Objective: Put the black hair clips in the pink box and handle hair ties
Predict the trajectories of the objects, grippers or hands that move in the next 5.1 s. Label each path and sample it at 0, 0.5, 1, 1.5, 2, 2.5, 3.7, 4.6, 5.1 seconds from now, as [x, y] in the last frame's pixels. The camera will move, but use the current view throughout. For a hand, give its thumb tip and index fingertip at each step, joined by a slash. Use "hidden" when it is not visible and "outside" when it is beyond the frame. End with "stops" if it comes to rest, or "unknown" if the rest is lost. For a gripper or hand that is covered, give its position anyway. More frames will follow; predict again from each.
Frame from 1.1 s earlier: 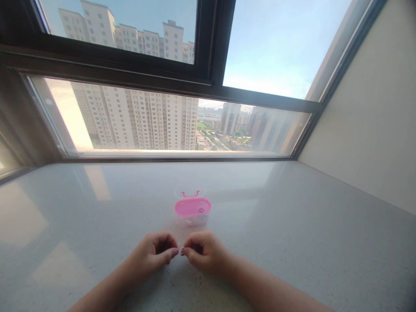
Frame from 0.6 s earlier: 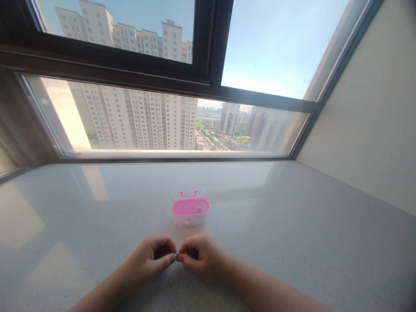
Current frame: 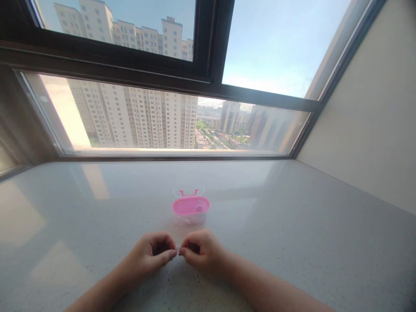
pink plastic box: [191, 211] [191, 211] [191, 211] [191, 211] [191, 211] [191, 211] [184, 214] [180, 221] [183, 221]
small hair tie: [178, 251] [177, 251] [170, 221] hidden hidden hidden hidden hidden hidden
left hand: [177, 251]/[174, 256] [178, 252]/[173, 257] [169, 222]/[166, 227] [179, 209]/[179, 215] [181, 206]/[182, 210] [172, 187]/[174, 188] [182, 205]/[186, 200] [183, 211]/[186, 205] [181, 212]/[185, 205]
right hand: [183, 254]/[181, 259] [178, 254]/[179, 258] [179, 250]/[176, 246] [180, 253]/[175, 242] [180, 253]/[174, 243] [205, 209]/[217, 191] [182, 234]/[186, 202] [182, 240]/[187, 215] [181, 240]/[181, 204]

